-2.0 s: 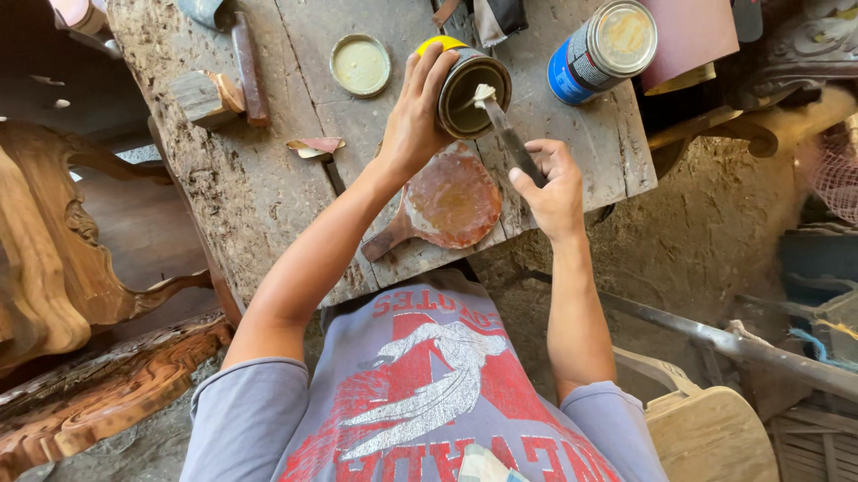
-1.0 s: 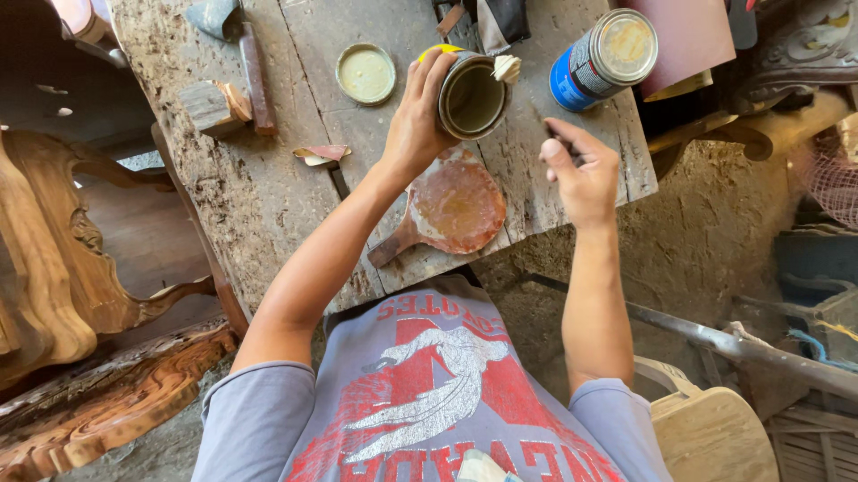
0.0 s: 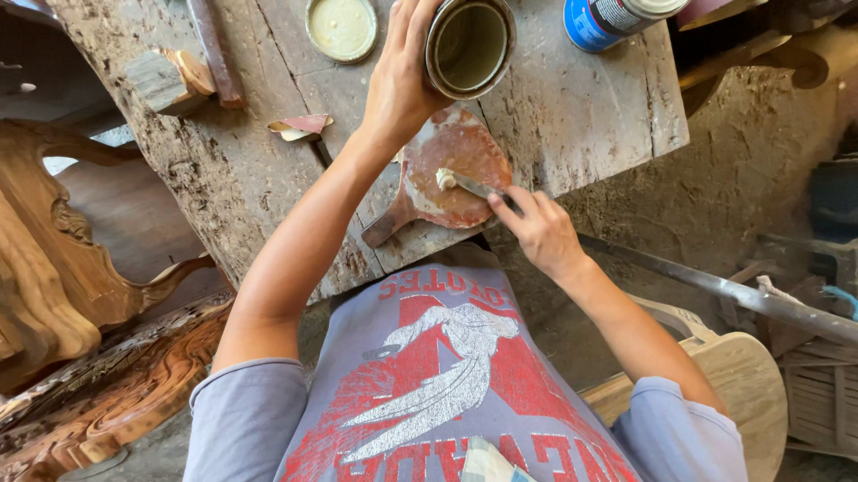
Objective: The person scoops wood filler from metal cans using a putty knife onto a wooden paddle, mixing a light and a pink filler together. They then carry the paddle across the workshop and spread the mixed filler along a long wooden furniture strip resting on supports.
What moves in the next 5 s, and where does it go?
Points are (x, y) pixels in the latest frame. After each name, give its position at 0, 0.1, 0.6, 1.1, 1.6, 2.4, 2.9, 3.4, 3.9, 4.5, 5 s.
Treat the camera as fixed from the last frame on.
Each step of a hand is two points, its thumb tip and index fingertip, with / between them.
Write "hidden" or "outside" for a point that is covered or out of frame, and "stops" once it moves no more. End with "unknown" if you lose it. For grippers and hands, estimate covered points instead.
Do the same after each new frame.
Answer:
yellow-labelled metal can: (466, 40) (469, 45) (459, 54) (480, 67) (470, 65) (477, 70) (479, 77) (476, 80) stops
dark-handled putty knife: (491, 194) (495, 189) (540, 181) (514, 92) (498, 90) (489, 95) (495, 98) (501, 102) (483, 98) (496, 113) (501, 103)
left hand: (456, 93)/outside (457, 95)/(442, 0) (458, 101)/(440, 8) (465, 112)/(480, 29) (462, 107)/(465, 25) (464, 101)/(481, 26) (464, 108)/(481, 47) (464, 107)/(473, 53) stops
right hand: (517, 210)/(494, 189) (522, 210)/(499, 190) (560, 208)/(546, 188) (516, 110)/(516, 89) (503, 109)/(498, 93) (515, 103)/(497, 102) (514, 106)/(515, 95) (499, 123)/(500, 108) (497, 110)/(481, 108) (502, 127)/(504, 117) (510, 126)/(502, 116)

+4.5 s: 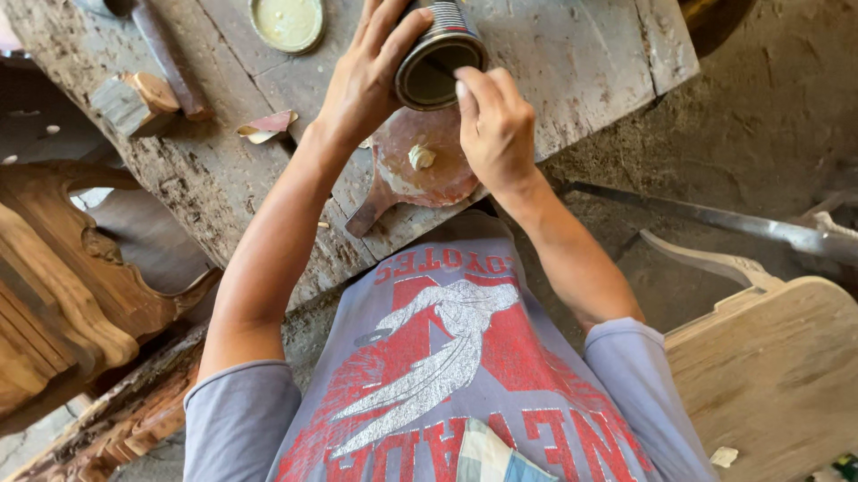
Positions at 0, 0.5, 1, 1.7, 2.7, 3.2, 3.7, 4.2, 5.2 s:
yellow-labelled metal can: (437, 48) (436, 45) (439, 42) (434, 41) (432, 48) (422, 44) (411, 20) (387, 15) (404, 37)
dark-handled putty knife: (452, 75) (450, 65) (449, 70) (446, 79) (458, 85) (451, 95) (455, 87) (536, 37) (482, 158)
left hand: (427, 73)/(421, 12) (427, 73)/(417, 12) (428, 79)/(419, 9) (422, 78)/(416, 13) (422, 78)/(408, 19) (427, 76)/(399, 21) (423, 68)/outside (408, 63)/outside (407, 77)/(378, 19)
right hand: (462, 89)/(461, 78) (465, 88)/(453, 79) (456, 89)/(458, 76) (456, 96)/(458, 85) (465, 87)/(460, 77) (462, 98)/(456, 86) (485, 115)/(483, 91) (537, 86)/(558, 38) (487, 167)/(483, 150)

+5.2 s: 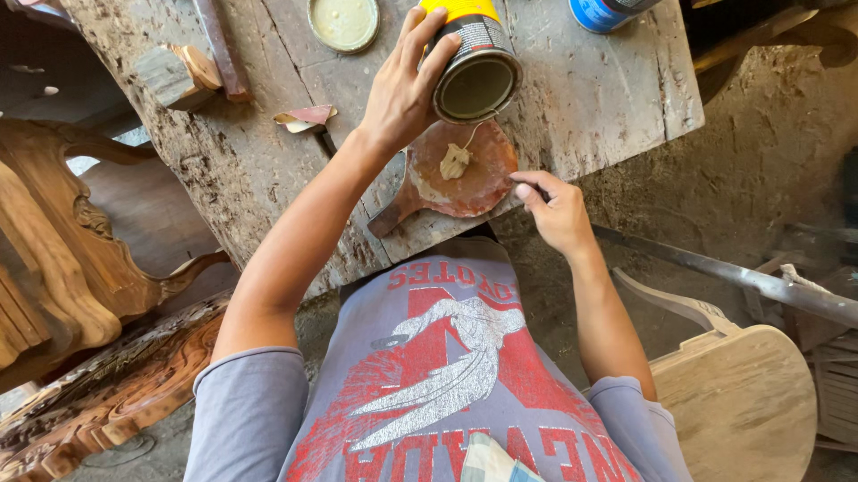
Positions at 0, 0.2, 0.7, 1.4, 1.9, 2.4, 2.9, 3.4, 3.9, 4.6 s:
yellow-labelled metal can: (469, 58) (473, 61) (472, 66) (465, 60) (472, 55) (470, 61) (481, 64) (471, 55) (502, 42) (487, 53)
dark-handled putty knife: (516, 181) (498, 179) (496, 182) (532, 161) (514, 162) (510, 174) (520, 119) (528, 78) (559, 82) (505, 73)
left hand: (460, 95)/(455, 37) (458, 95)/(453, 36) (458, 97)/(450, 35) (457, 90)/(439, 19) (466, 91)/(445, 12) (460, 93)/(444, 14) (463, 99)/(468, 32) (455, 90)/(483, 2) (487, 77)/(506, 3) (468, 87)/(486, 19)
right hand: (521, 189)/(517, 173) (509, 197)/(505, 181) (527, 208)/(509, 182) (546, 177)/(541, 158) (539, 174)/(536, 156) (527, 196)/(520, 179) (541, 141)/(540, 121) (549, 100)/(547, 82) (564, 92)/(575, 77) (515, 98)/(508, 83)

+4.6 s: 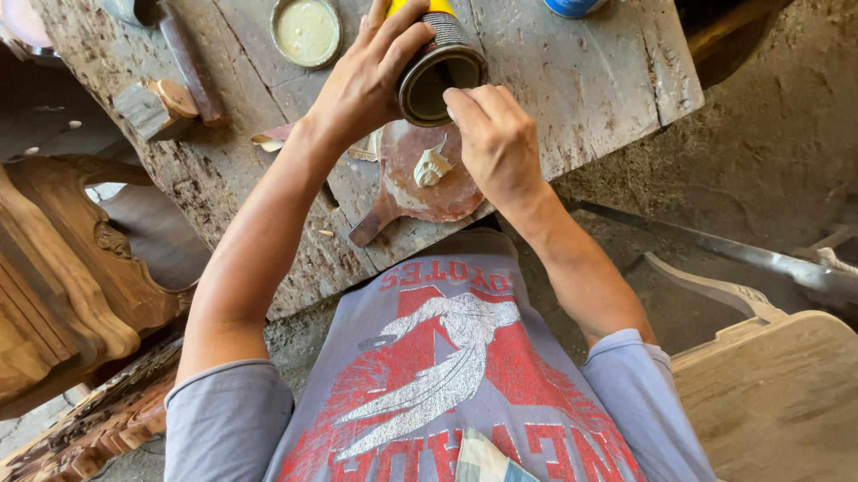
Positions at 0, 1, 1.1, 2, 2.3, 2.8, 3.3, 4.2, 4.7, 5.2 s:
yellow-labelled metal can: (434, 62) (429, 79) (436, 83) (432, 80) (433, 81) (427, 83) (426, 84) (429, 87) stops
dark-handled putty knife: (446, 83) (443, 119) (442, 118) (440, 108) (474, 100) (459, 97) (433, 101) (454, 99) (438, 105) (458, 106)
left hand: (425, 96)/(423, 31) (417, 106)/(422, 48) (419, 111)/(425, 53) (418, 114)/(419, 49) (418, 110)/(419, 48) (412, 115)/(410, 41) (408, 113)/(412, 49) (413, 111)/(421, 59) (411, 116)/(412, 59) (411, 108)/(414, 58)
right hand: (461, 107)/(451, 93) (444, 122)/(447, 119) (455, 112)/(454, 114) (436, 126)/(438, 116) (478, 115)/(481, 104) (456, 113)/(456, 105) (445, 121)/(440, 113) (452, 111)/(457, 104) (446, 122)/(444, 114) (453, 119)/(457, 110)

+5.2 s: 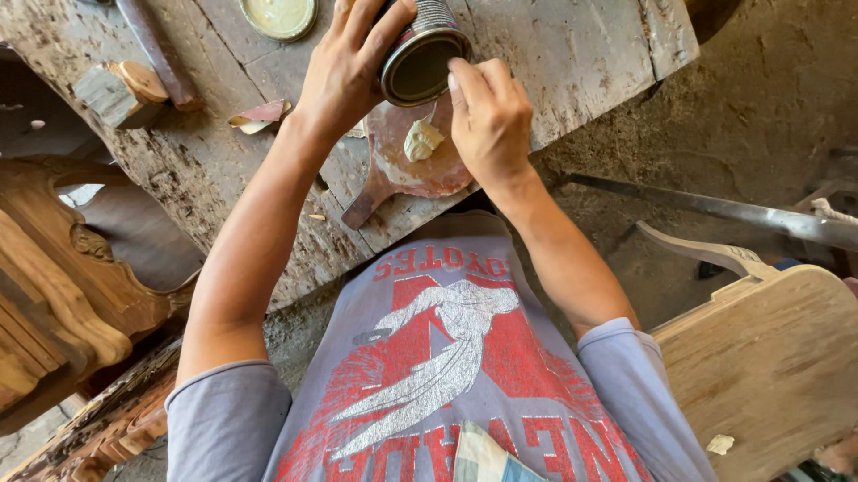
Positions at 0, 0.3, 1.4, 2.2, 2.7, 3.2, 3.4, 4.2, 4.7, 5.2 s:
yellow-labelled metal can: (421, 47) (424, 49) (406, 38) (377, 4) (399, 27) (399, 26) (397, 24) (401, 27) (384, 14) (377, 21)
dark-handled putty knife: (453, 62) (433, 72) (465, 79) (602, 82) (495, 132) (482, 139) (476, 136) (502, 113) (463, 100) (534, 102)
left hand: (402, 69)/(404, 8) (402, 73)/(402, 10) (401, 66)/outside (401, 57)/outside (399, 73)/(376, 1) (402, 68)/outside (400, 68)/outside (393, 63)/outside (393, 60)/outside (387, 61)/outside
right hand: (449, 76)/(452, 66) (441, 81)/(444, 72) (487, 84)/(482, 69) (665, 105)/(651, 98) (529, 130)/(526, 121) (505, 159)/(494, 148) (511, 158)/(492, 134) (525, 135)/(513, 112) (501, 129)/(486, 106) (557, 128)/(560, 109)

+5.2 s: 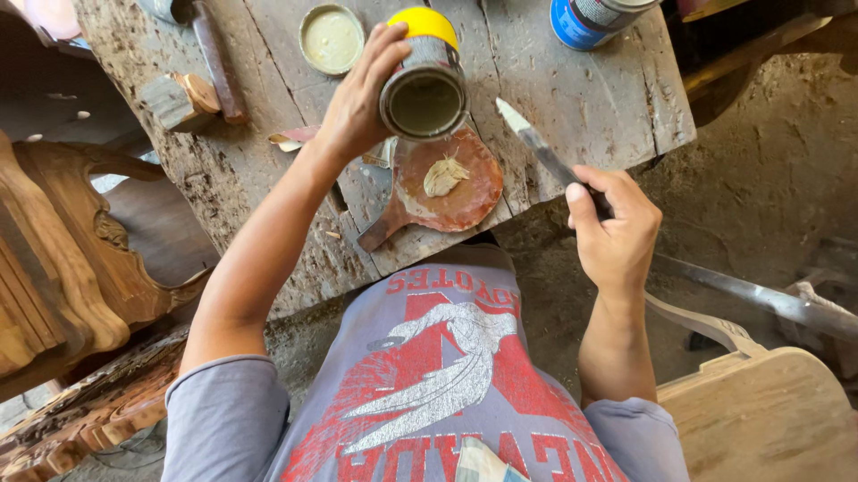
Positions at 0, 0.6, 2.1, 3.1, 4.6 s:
yellow-labelled metal can: (422, 75) outside outside stops
dark-handled putty knife: (554, 162) (532, 163) (562, 109) (568, 131) (547, 127)
small filler-coated can lid: (331, 39) (331, 39) outside outside hidden
blue-labelled metal can: (594, 19) (594, 19) (594, 19) outside (394, 38)
left hand: (423, 108)/(404, 42) outside outside (574, 4)/outside (424, 82)/outside
right hand: (572, 187)/(576, 171) (555, 183)/(558, 167) (588, 122)/(583, 111) (592, 141)/(586, 132) (574, 154)/(579, 136)

